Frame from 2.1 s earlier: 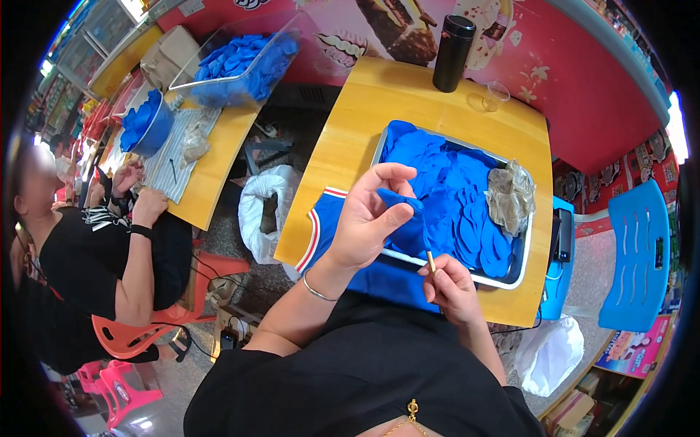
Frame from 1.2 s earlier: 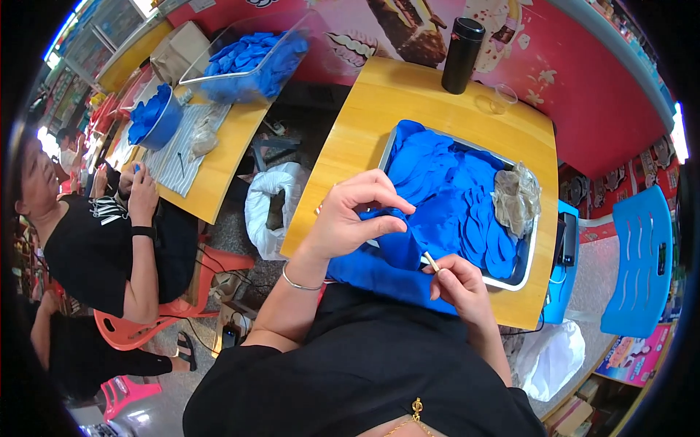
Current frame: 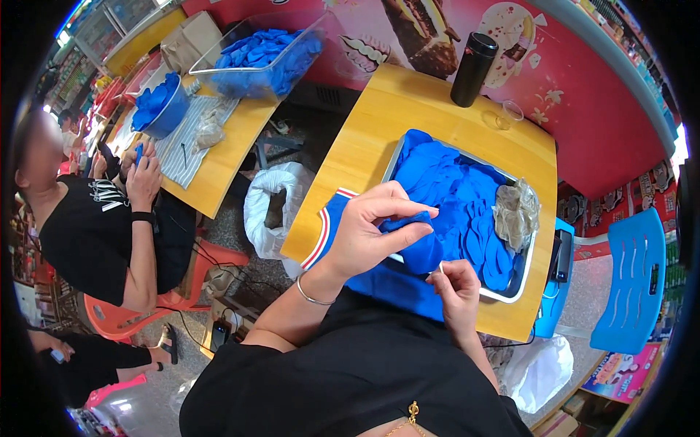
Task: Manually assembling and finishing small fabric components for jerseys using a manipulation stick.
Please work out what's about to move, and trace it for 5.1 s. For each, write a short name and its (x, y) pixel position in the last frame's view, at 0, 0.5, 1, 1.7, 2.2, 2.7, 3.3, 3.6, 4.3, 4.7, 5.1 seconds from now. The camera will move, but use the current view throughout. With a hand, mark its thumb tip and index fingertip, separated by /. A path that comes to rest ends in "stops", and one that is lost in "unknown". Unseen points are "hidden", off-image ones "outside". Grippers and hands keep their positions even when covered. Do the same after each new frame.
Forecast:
small blue fabric piece: (417, 243) (407, 247) (395, 255) (328, 243) (376, 274) (429, 254) (409, 238) (406, 246) (419, 251) (432, 250) (431, 256)
thin wooden stick: (440, 269) (430, 272) (429, 276) (467, 307) (488, 222) stops
left hand: (429, 227)/(434, 209) (432, 225)/(422, 226) (416, 211)/(420, 216) (320, 197)/(323, 205) (369, 230)/(367, 238) (433, 225)/(431, 229) (411, 208)/(412, 213) (405, 219)/(402, 219) (411, 235)/(409, 230) (431, 244)/(434, 236) (433, 243)/(436, 240)
right hand: (439, 269)/(441, 267) (433, 276)/(436, 268) (458, 286)/(458, 280) (492, 328)/(489, 317) (506, 255)/(505, 240) (438, 253)/(433, 239) (418, 251)/(424, 243) (418, 256)/(426, 254) (429, 266)/(438, 264) (437, 260)/(444, 253) (435, 265)/(444, 260)

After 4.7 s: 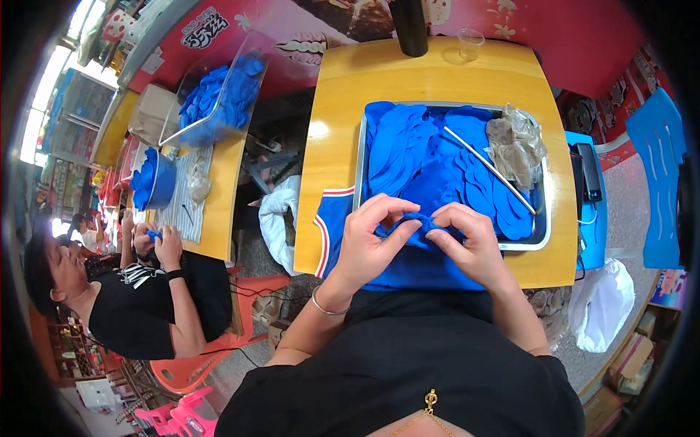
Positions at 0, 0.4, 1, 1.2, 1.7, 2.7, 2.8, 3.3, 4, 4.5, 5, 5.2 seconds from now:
small blue fabric piece: (421, 227) (422, 234) (420, 224) (424, 226) (420, 224) (454, 274) (455, 274) (409, 237) (381, 199) (326, 176) (331, 186) (331, 188)
left hand: (417, 221)/(416, 213) (418, 220)/(419, 217) (415, 226)/(404, 222) (420, 232)/(407, 232) (415, 229)/(406, 227) (436, 257)/(455, 250) (435, 261)/(450, 254) (401, 224)/(406, 216) (361, 181)/(368, 175) (313, 157)/(322, 169) (325, 172)/(339, 162) (327, 173)/(336, 170)
right hand: (431, 236)/(438, 225) (432, 241)/(442, 232) (432, 231)/(437, 220) (428, 224)/(434, 193) (434, 218)/(432, 211) (440, 220)/(439, 206) (440, 228)/(438, 214) (428, 240)/(437, 236) (465, 204)/(463, 197) (506, 179)/(503, 169) (511, 191)/(507, 184) (508, 190)/(506, 181)

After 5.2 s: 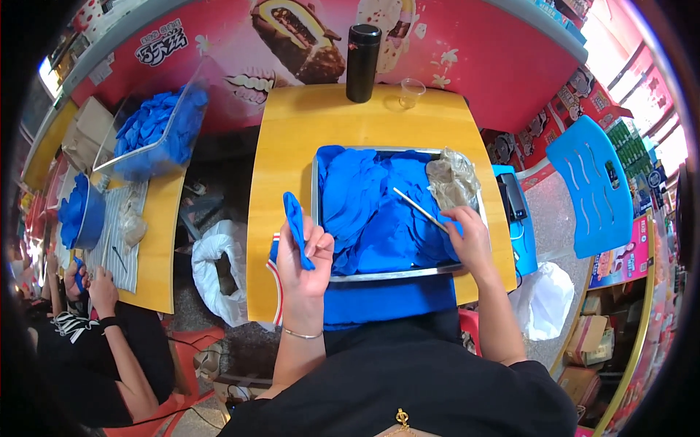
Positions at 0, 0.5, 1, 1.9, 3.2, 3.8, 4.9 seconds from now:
small blue fabric piece: (296, 229) (295, 231) (350, 234) (343, 279) (366, 276) (349, 258) (378, 279)
small plastic bag of beige filling: (455, 176) (455, 176) (460, 176) (361, 258) (399, 269) (373, 239) (412, 270)
left hand: (291, 214)/(303, 211) (292, 215)/(300, 219) (342, 225)/(351, 215) (364, 261)/(355, 236) (392, 277)/(381, 250) (377, 252)/(363, 238) (413, 285)/(404, 256)
right hand: (452, 220)/(449, 213) (458, 195)/(459, 190) (482, 166)/(482, 163) (521, 205)/(523, 195) (406, 264)/(393, 256) (412, 238)/(389, 233) (424, 260)/(381, 223)

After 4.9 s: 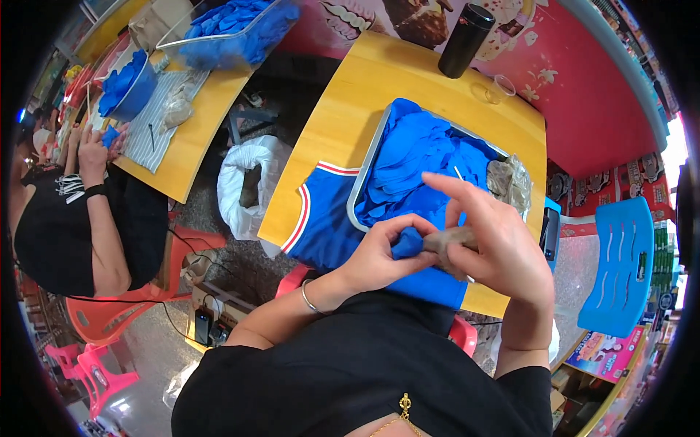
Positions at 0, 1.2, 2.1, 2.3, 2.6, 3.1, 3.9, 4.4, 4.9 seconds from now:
small blue fabric piece: (407, 243) (380, 221) (414, 226) (417, 234) (438, 261) (441, 249) (439, 248) (435, 245) (421, 227)
small plastic bag of beige filling: (448, 247) (410, 217) (472, 229) (469, 234) (470, 244) (483, 227) (472, 248) (462, 245) (465, 250)
left hand: (438, 264)/(442, 231) (412, 220)/(410, 193) (419, 218)/(425, 189) (420, 223)/(428, 204) (431, 239)/(446, 225) (437, 231)/(454, 219) (438, 223)/(446, 216) (437, 221)/(441, 219) (418, 204)/(428, 195)
right hand: (464, 242)/(440, 184) (519, 412)/(543, 399) (480, 211)/(479, 203) (491, 214)/(487, 209) (481, 223)/(482, 215) (479, 213)/(485, 207) (456, 273)/(462, 223) (451, 253)/(461, 234) (468, 255)/(467, 252)

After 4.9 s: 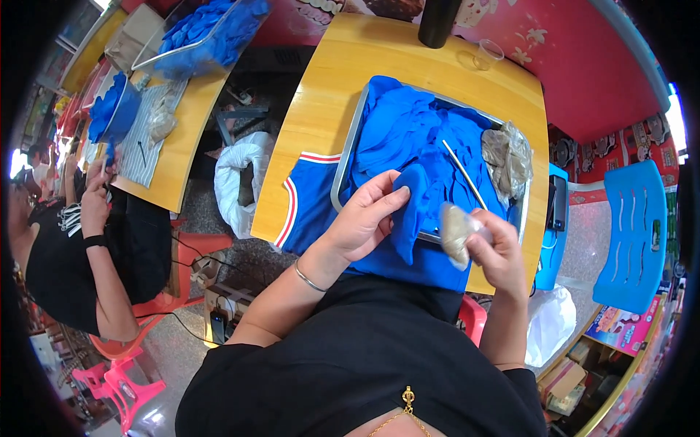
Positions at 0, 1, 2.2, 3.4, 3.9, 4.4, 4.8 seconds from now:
small blue fabric piece: (409, 211) (406, 235) (416, 234) (421, 196) (424, 196) (406, 213) (412, 215)
small plastic bag of beige filling: (459, 233) (437, 230) (439, 236) (432, 226) (429, 227) (433, 214) (436, 214)
left hand: (403, 187)/(414, 177) (425, 207)/(422, 183) (426, 228)/(429, 216) (413, 214)/(418, 205) (412, 214)/(419, 206) (412, 217)/(411, 205) (422, 217)/(418, 201)
right hand: (463, 238)/(462, 234) (439, 235)/(442, 231) (445, 246)/(452, 240) (434, 225)/(437, 225) (431, 219)/(435, 216) (439, 209)/(438, 203) (442, 213)/(443, 209)

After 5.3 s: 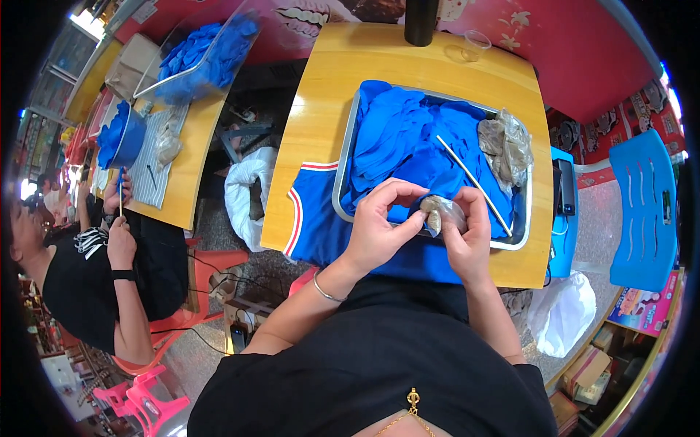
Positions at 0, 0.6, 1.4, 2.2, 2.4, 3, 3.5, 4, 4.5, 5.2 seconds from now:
small blue fabric piece: (417, 205) (431, 192) (421, 186) (422, 188) (422, 189) (421, 201) (423, 207) (429, 206) (419, 209) (423, 199)
left hand: (425, 209)/(426, 190) (421, 208)/(417, 206) (416, 209)/(413, 202) (418, 211)/(415, 206) (420, 213)/(419, 209) (422, 223)/(423, 221) (416, 232)/(412, 221) (435, 239)/(434, 236) (421, 208)/(415, 189) (421, 205)/(417, 182)
right hand: (445, 213)/(455, 190) (437, 209)/(442, 195) (427, 218)/(432, 185) (433, 205)/(449, 180) (432, 206)/(447, 181) (437, 210)/(445, 191) (431, 223)/(441, 194) (436, 208)/(445, 188) (438, 221)/(447, 199) (437, 216)/(446, 209)

